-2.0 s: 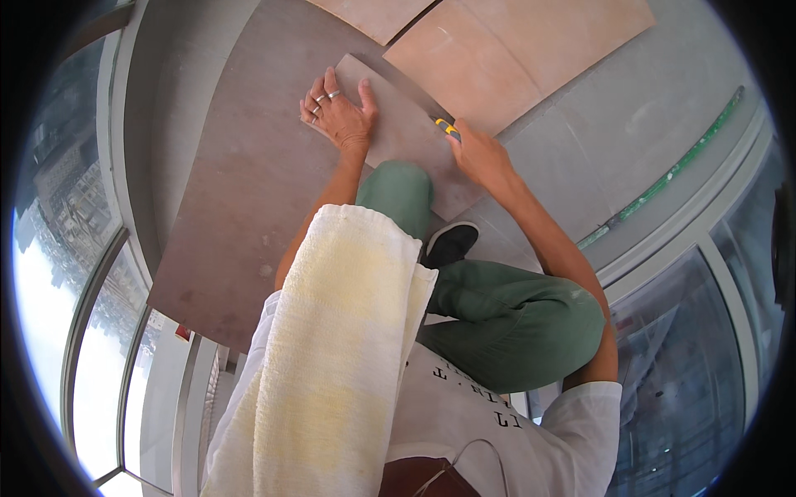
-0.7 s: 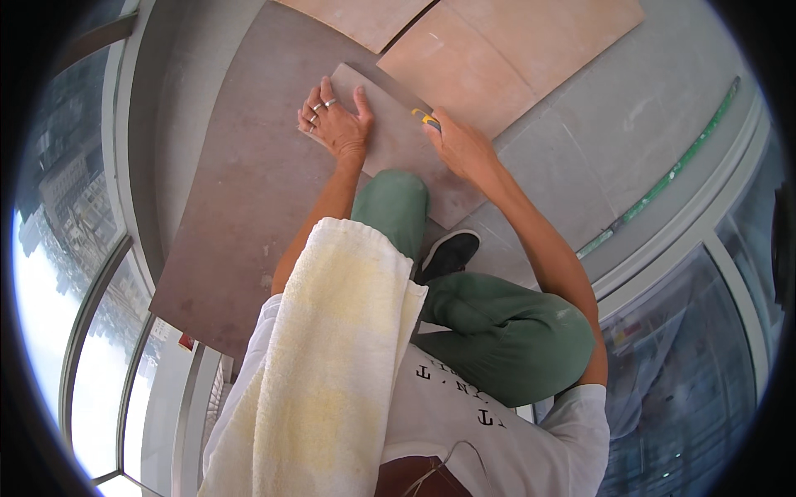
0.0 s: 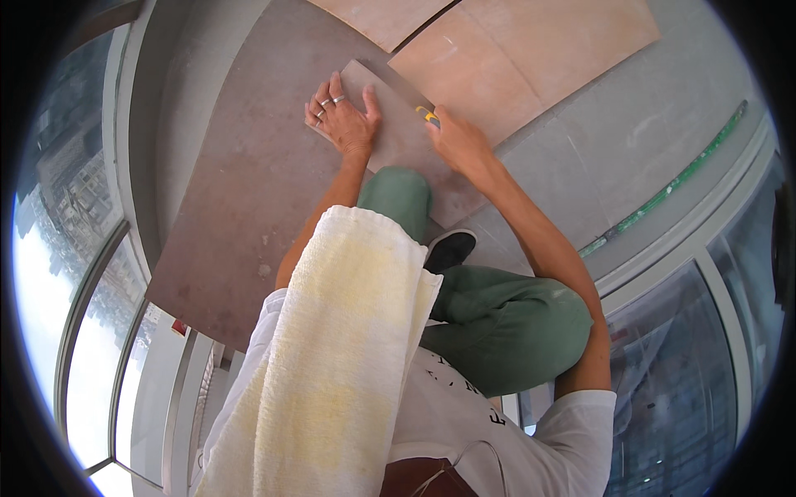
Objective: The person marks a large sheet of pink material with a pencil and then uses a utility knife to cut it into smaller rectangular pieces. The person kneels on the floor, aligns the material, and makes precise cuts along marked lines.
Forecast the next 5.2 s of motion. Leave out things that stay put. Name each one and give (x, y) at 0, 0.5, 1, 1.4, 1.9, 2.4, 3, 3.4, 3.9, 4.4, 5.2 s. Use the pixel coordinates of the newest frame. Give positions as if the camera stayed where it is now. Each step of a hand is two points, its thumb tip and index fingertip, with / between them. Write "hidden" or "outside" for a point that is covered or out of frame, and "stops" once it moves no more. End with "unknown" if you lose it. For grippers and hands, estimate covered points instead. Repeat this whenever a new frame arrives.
yellow and black utility knife: (429, 117) (457, 146) (478, 170) (481, 161) (427, 111) (430, 119) (467, 154) (481, 174) (499, 199) (572, 233) (477, 186)
small pinkish-brown rectangular board: (408, 142) (408, 142) (408, 142) (408, 142) (408, 142) (408, 142) (408, 142) (408, 142) (405, 142) (519, 170) (545, 209)
left hand: (370, 90)/(338, 77) (369, 88)/(336, 76) (370, 87)/(336, 73) (368, 87)/(335, 74) (371, 89)/(337, 76) (370, 88)/(336, 76) (370, 87)/(337, 75) (368, 84)/(335, 72) (361, 82)/(327, 70) (491, 152)/(469, 98) (468, 169)/(472, 177)
right hand: (429, 124)/(440, 119) (457, 156)/(467, 145) (477, 180)/(486, 170) (480, 175)/(491, 169) (426, 116)/(437, 112) (428, 125)/(439, 119) (466, 166)/(476, 158) (482, 186)/(491, 178) (488, 207)/(491, 204) (568, 229)/(571, 223) (492, 183)/(475, 176)

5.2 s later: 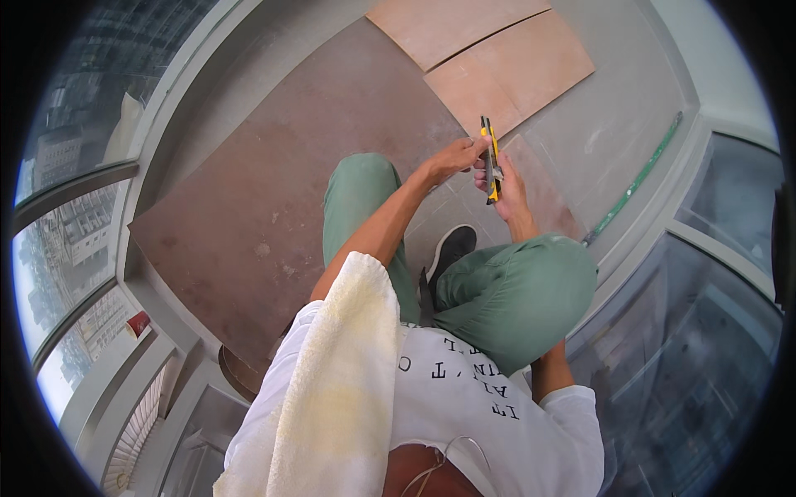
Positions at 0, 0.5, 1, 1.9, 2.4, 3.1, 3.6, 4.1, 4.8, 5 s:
yellow and black utility knife: (490, 159) (472, 120) (416, 103) (408, 109) (398, 110) (395, 99) (395, 108) (389, 113) stops
left hand: (486, 138)/(485, 157) (467, 114)/(473, 114) (411, 88)/(418, 86) (392, 90)/(420, 96) (382, 96)/(407, 98) (379, 85)/(402, 88) (385, 93)/(407, 102) (377, 97)/(401, 104) (369, 95)/(393, 100) (372, 94)/(395, 101)
right hand: (502, 154)/(488, 153) (477, 143)/(488, 139) (429, 124)/(429, 111) (423, 123)/(413, 111) (409, 121)/(412, 110) (403, 114)/(411, 107) (408, 123)/(405, 112) (405, 125)/(396, 114) (393, 120)/(388, 109) (396, 121)/(392, 109)

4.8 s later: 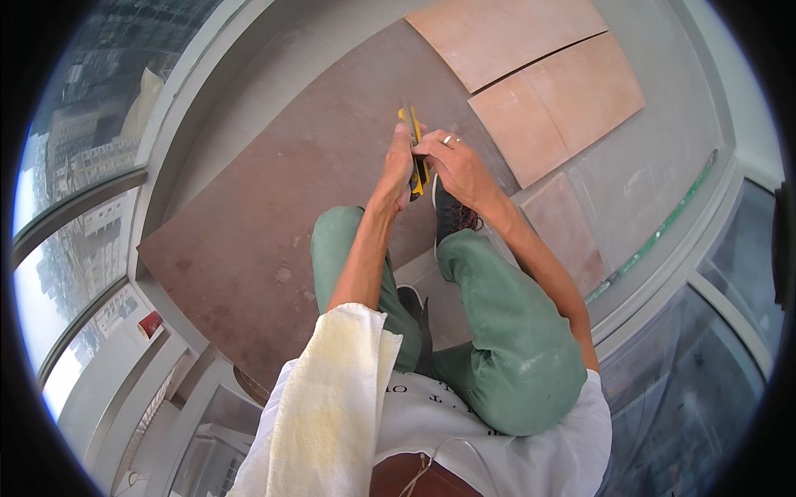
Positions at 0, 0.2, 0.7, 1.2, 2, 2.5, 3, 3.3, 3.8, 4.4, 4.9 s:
yellow and black utility knife: (415, 152) (418, 152) (425, 153) (427, 144) (477, 86) (456, 68) (422, 40) (420, 38) (418, 38) (414, 37) (411, 33)
left hand: (398, 124)/(426, 129) (402, 124)/(428, 131) (409, 128)/(436, 136) (412, 125)/(434, 129) (426, 69)/(426, 67) (386, 37)/(379, 35) (383, 38)/(384, 41) stops
right hand: (427, 160)/(421, 148) (429, 161)/(425, 148) (430, 153)/(435, 143) (434, 148)/(436, 132) (459, 102)/(465, 98) (452, 89)/(458, 83) (422, 54)/(432, 52) (420, 53)/(431, 51) (420, 53)/(433, 50) (417, 53)/(430, 51) (414, 48)/(426, 46)

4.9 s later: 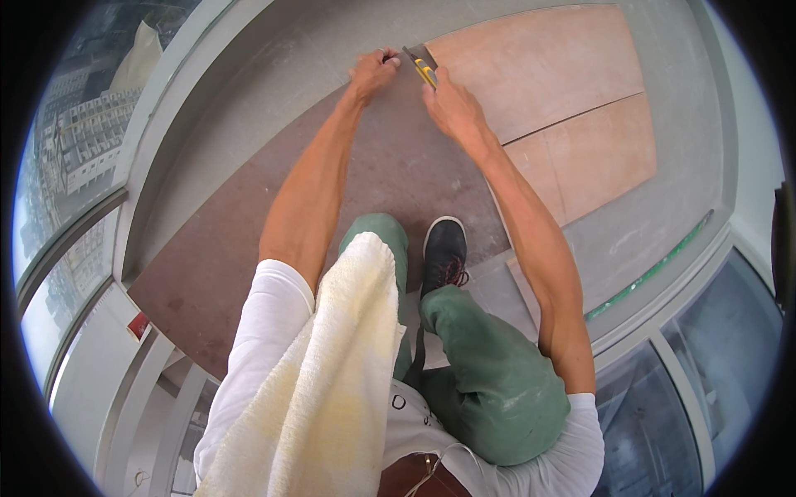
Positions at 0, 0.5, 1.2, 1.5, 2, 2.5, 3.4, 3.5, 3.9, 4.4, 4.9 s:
yellow and black utility knife: (427, 75) (528, 130) (574, 198) (568, 209) (573, 205) stops
left hand: (397, 61)/(395, 58) (422, 62)/(411, 57) (412, 64)/(398, 49) (353, 165)/(338, 138) (348, 200)/(325, 161) (400, 322)/(403, 307) (436, 413)/(434, 391) (445, 414)/(443, 393) (421, 448)/(420, 429) (392, 477)/(391, 463) (411, 470)/(413, 460)
right hand: (426, 89)/(440, 85) (519, 145)/(522, 144) (563, 202)/(577, 202) (558, 224)/(580, 219) (559, 360)/(564, 327) (462, 436)/(479, 411) (463, 455)/(461, 446) (465, 452)/(464, 443) (589, 400)/(587, 387) (464, 460)/(467, 422) (407, 480)/(411, 448)

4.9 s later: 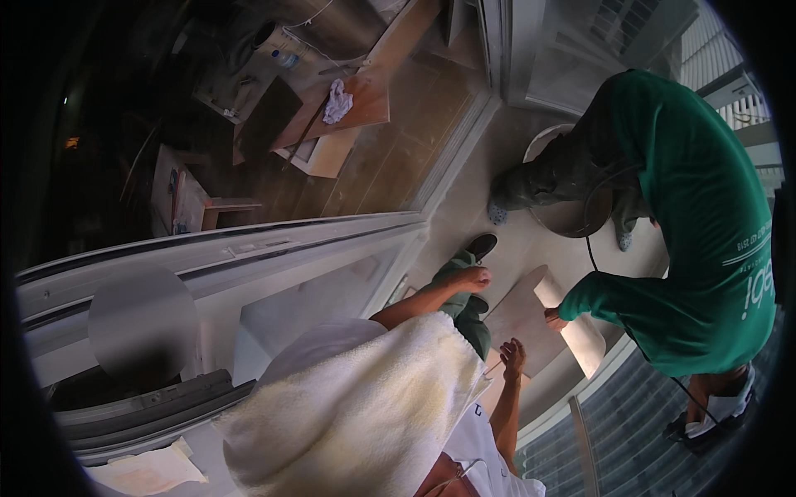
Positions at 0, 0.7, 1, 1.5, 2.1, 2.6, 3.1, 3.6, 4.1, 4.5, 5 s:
left hand: (490, 283)/(488, 281) (502, 217)/(500, 218) (498, 201)/(496, 201) (470, 197)/(469, 194) (449, 245)/(446, 242) (417, 301)/(418, 296) (433, 361)/(434, 357) (466, 358)/(469, 349) (464, 370)/(466, 363) (465, 349)/(466, 343) (437, 355)/(439, 348)
right hand: (514, 341)/(512, 337) (535, 278)/(535, 267) (538, 264)/(539, 266) (500, 204)/(498, 205) (450, 227)/(452, 229) (448, 263)/(451, 258) (401, 346)/(403, 342) (405, 349)/(409, 345) (401, 293)/(402, 287) (401, 325)/(404, 318) (408, 308)/(411, 304)

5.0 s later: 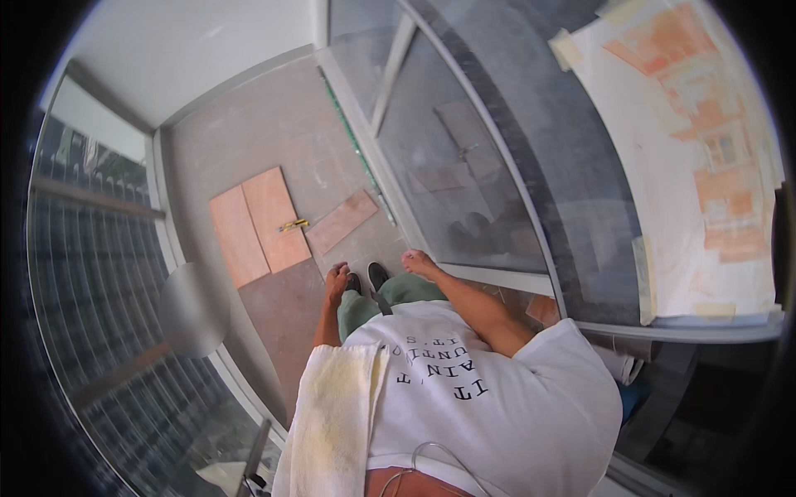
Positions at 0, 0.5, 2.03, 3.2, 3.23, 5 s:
left hand: (345, 265)/(345, 262) (373, 242)/(371, 239) (471, 318)/(466, 315) (553, 250)/(547, 249) (559, 246)/(552, 245) (532, 320)/(523, 314)
right hand: (399, 258)/(398, 258) (412, 285)/(411, 282) (529, 316)/(518, 318) (536, 327)/(530, 332) (532, 324)/(526, 329) (648, 359)/(649, 361)

